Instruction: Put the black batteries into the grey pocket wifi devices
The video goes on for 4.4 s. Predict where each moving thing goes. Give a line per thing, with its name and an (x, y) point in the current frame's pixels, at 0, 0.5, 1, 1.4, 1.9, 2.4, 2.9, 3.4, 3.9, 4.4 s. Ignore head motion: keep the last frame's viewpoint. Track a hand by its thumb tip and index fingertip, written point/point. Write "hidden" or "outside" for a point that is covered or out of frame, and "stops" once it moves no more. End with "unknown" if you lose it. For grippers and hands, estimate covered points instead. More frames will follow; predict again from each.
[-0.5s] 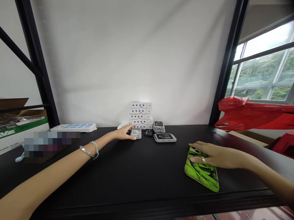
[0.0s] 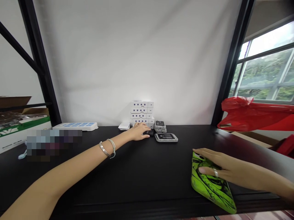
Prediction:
grey pocket wifi device: (166, 138) (165, 138) (155, 152) (157, 154) (159, 157) (155, 158) (144, 133) (140, 133) (143, 134) (143, 134)
black battery: (166, 136) (164, 136) (154, 149) (155, 151) (157, 148) (159, 132) (160, 124) (156, 127) (150, 127) (151, 130)
left hand: (150, 137)/(152, 132) (153, 133)/(151, 133) (150, 161)/(151, 144) (150, 161)/(149, 139) (150, 162)/(149, 139) (149, 150)/(150, 135) (147, 145)/(146, 122) (145, 134)/(145, 120) (153, 136)/(152, 123) (154, 134)/(153, 127)
right hand: (201, 166)/(192, 150) (170, 143)/(166, 134) (158, 163)/(149, 147) (157, 165)/(147, 152) (164, 159)/(149, 143) (162, 132)/(162, 132) (162, 127)/(161, 124) (158, 128)/(159, 126) (163, 122)/(164, 122) (160, 129)/(160, 120)

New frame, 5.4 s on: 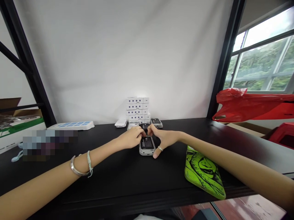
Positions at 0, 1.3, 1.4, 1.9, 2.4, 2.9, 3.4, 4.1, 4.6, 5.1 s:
grey pocket wifi device: (147, 145) (147, 145) (149, 146) (150, 147) (149, 147) (149, 147) (150, 145) (134, 125) (133, 127) (133, 127)
grey pocket wifi device: (156, 122) (156, 122) (156, 122) (156, 122) (156, 122) (156, 122) (156, 122) (156, 122) (157, 122) (147, 148)
black battery: (147, 142) (146, 136) (143, 128) (147, 123) (146, 124) (145, 125) stops
black battery: (156, 121) (156, 121) (156, 121) (156, 121) (156, 121) (156, 121) (156, 121) (155, 121) (156, 121) (146, 146)
left hand: (140, 135)/(146, 138) (145, 132)/(146, 127) (144, 124)/(144, 120) (145, 121)/(151, 121) (152, 127)/(150, 126) (150, 132)/(150, 130) (154, 151)/(154, 134) (138, 130)/(136, 113) (131, 122)/(131, 117) (148, 165)/(145, 138)
right hand: (156, 157)/(150, 135) (157, 155)/(150, 132) (160, 157)/(151, 133) (161, 159)/(151, 136) (161, 159)/(151, 136) (161, 160)/(150, 137) (166, 134)/(159, 124) (159, 125)/(156, 115) (158, 129)/(155, 116) (154, 162)/(146, 140)

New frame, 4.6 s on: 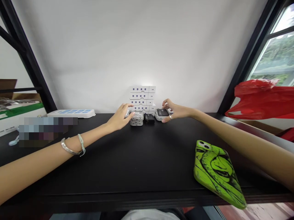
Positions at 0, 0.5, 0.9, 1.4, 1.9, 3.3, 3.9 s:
grey pocket wifi device: (163, 114) (151, 142) (153, 143) (151, 142) (150, 143) (136, 114) (136, 114)
grey pocket wifi device: (160, 119) (160, 119) (160, 119) (160, 119) (160, 119) (167, 119) (148, 142)
black battery: (163, 112) (151, 140) (151, 140) (155, 115) (148, 118) (150, 117) (150, 117)
black battery: hidden (160, 116) (160, 116) hidden hidden (167, 118) (147, 139)
left hand: (135, 113)/(135, 107) (152, 161)/(150, 131) (153, 159)/(150, 130) (151, 157)/(147, 128) (153, 160)/(149, 126) (137, 118)/(136, 102) (150, 159)/(148, 126)
right hand: (164, 122)/(161, 107) (159, 158)/(150, 133) (157, 156)/(150, 133) (156, 117)/(157, 114) (151, 121)/(149, 117) (167, 125)/(165, 113) (145, 148)/(145, 133)

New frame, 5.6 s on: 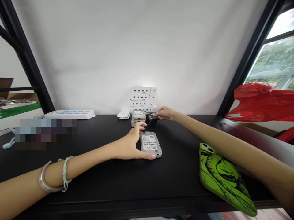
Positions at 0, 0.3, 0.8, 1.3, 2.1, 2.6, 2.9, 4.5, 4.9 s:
grey pocket wifi device: (150, 144) (150, 140) (137, 112) (139, 112) (139, 112) (138, 118) (149, 145) (173, 137) (174, 127)
black battery: hidden (152, 116) (152, 116) (152, 116) (152, 116) (152, 116) (155, 116) (173, 134) (174, 125)
left hand: (153, 158)/(147, 125) (154, 153)/(147, 121) (141, 115)/(134, 101) (129, 128)/(122, 132) (138, 109)/(129, 112) (135, 118)/(126, 121) (145, 139)/(134, 145) unknown

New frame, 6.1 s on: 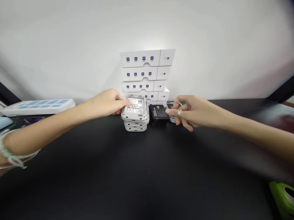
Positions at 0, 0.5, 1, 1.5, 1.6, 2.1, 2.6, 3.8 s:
grey pocket wifi device: (135, 109) (146, 189) (152, 192) (164, 194) (165, 193) (165, 194) (196, 164) (196, 146)
grey pocket wifi device: (174, 114) (174, 114) (174, 114) (174, 114) (174, 114) (174, 114) (180, 112) (191, 123)
black battery: (159, 111) (159, 112) (175, 130) (160, 160) (161, 165) (162, 184) (195, 159) (195, 142)
black battery: hidden hidden (180, 114) (180, 114) (180, 114) (180, 114) (180, 110) (190, 118)
left hand: (132, 103)/(116, 112) (138, 166)/(112, 191) outside/(141, 154) outside/(144, 153) outside/(143, 154) outside/(146, 160) (215, 211)/(196, 149) (145, 132)/(141, 114)
right hand: (165, 112)/(172, 111) (161, 117)/(167, 109) (178, 136)/(170, 117) (165, 176)/(155, 143) (167, 182)/(157, 145) (179, 203)/(160, 151) (190, 125)/(172, 105) (205, 134)/(189, 118)

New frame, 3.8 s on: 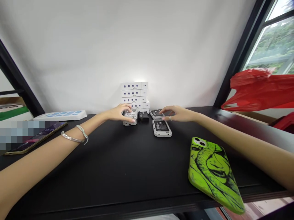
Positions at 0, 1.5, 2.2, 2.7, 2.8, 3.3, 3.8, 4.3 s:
grey pocket wifi device: (130, 121) (130, 121) (130, 121) (130, 121) (130, 121) (130, 117) (134, 139) (136, 143)
grey pocket wifi device: (130, 115) (137, 145) (135, 144) (157, 109) (155, 110) (150, 113) stops
black battery: (143, 115) (139, 136) (137, 140) (158, 107) (157, 109) (153, 111) (153, 111) hidden
left hand: (134, 121)/(133, 115) (143, 162)/(134, 119) (142, 162)/(133, 118) (138, 140)/(131, 117) (134, 132)/(130, 116) (132, 126)/(132, 108) (135, 154)/(134, 125) (133, 160)/(134, 124)
right hand: (163, 119)/(159, 115) (139, 143)/(135, 127) (148, 162)/(129, 132) (162, 113)/(158, 105) (161, 115)/(157, 108) (160, 120)/(152, 109) (147, 119)/(144, 112) (145, 125)/(144, 115)

